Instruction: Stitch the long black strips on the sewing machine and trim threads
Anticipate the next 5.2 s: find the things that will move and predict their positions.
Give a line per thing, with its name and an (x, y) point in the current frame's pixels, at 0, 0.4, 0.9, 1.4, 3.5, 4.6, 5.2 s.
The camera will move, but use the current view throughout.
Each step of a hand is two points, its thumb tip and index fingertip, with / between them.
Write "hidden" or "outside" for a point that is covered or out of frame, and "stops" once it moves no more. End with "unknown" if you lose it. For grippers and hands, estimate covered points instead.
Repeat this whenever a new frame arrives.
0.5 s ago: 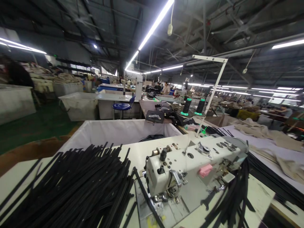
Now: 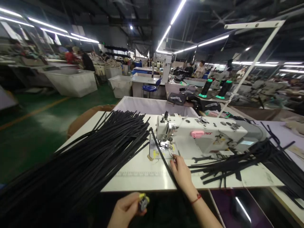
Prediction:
pink thread snips: (173, 157) (179, 181) (178, 192) (179, 158) (183, 160) stops
nearly empty metal bobbin: (143, 203) (159, 194) (166, 195) (154, 185) (166, 187) (171, 179) (182, 169)
left hand: (143, 196)/(147, 200) (155, 193)/(161, 190) (162, 193)/(167, 187) (154, 189)/(156, 178) (169, 184)/(169, 180) (162, 179)/(164, 172) (203, 138)/(211, 135)
right hand: (173, 161)/(173, 157) (175, 180)/(172, 180) (168, 195)/(173, 192) (180, 165)/(179, 160) outside (172, 178)/(170, 176) (183, 175)/(182, 169)

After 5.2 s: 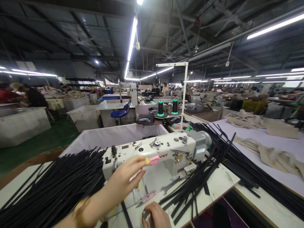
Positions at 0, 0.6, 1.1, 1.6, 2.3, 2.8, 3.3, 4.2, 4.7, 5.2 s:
nearly empty metal bobbin: (146, 214) (155, 192) (164, 171) (157, 144) stops
metal bobbin full of black thread: (157, 142) (158, 143) (142, 181) (144, 193) (142, 195) (140, 188) (138, 181) (138, 170) (147, 154) (147, 156)
left hand: (143, 171)/(151, 164) (160, 143)/(160, 145) (142, 185)/(146, 185) (145, 199)/(148, 194) (138, 200)/(141, 191) unknown

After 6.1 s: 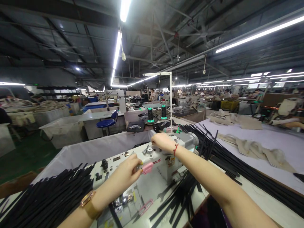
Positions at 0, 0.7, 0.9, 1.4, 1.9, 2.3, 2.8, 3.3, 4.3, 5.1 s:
pink thread snips: (145, 207) (145, 207) (145, 207) (145, 207) (145, 207) (145, 207) (145, 207) (145, 207) (145, 207) (159, 169)

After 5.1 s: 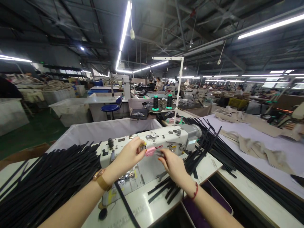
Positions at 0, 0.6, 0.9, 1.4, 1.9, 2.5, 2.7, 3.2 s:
pink thread snips: (161, 154) (161, 160) (119, 203) (106, 206) (109, 206) (103, 226) outside outside
metal bobbin full of black thread: (143, 148) (137, 166) (103, 204) (99, 212) (100, 213) outside outside outside
left hand: (145, 149)/(146, 148) (138, 170)/(141, 162) (103, 209)/(107, 204) (100, 215)/(104, 210) (102, 217)/(101, 214) outside/(94, 217) outside outside
right hand: (160, 158)/(159, 152) (156, 161)/(155, 153) (112, 205)/(117, 214) (113, 205)/(114, 212) (113, 205)/(113, 212) (103, 217)/(103, 224) (99, 225)/outside outside

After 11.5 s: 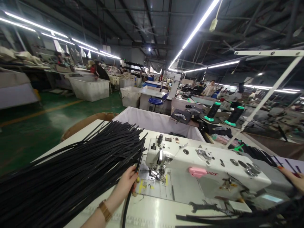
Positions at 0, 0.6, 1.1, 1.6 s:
long black strip: (131, 189) (134, 188) (136, 182) (121, 192)
left hand: (142, 172)/(140, 169) (143, 177)/(141, 170) (144, 178)/(141, 170) (130, 184)/(128, 180)

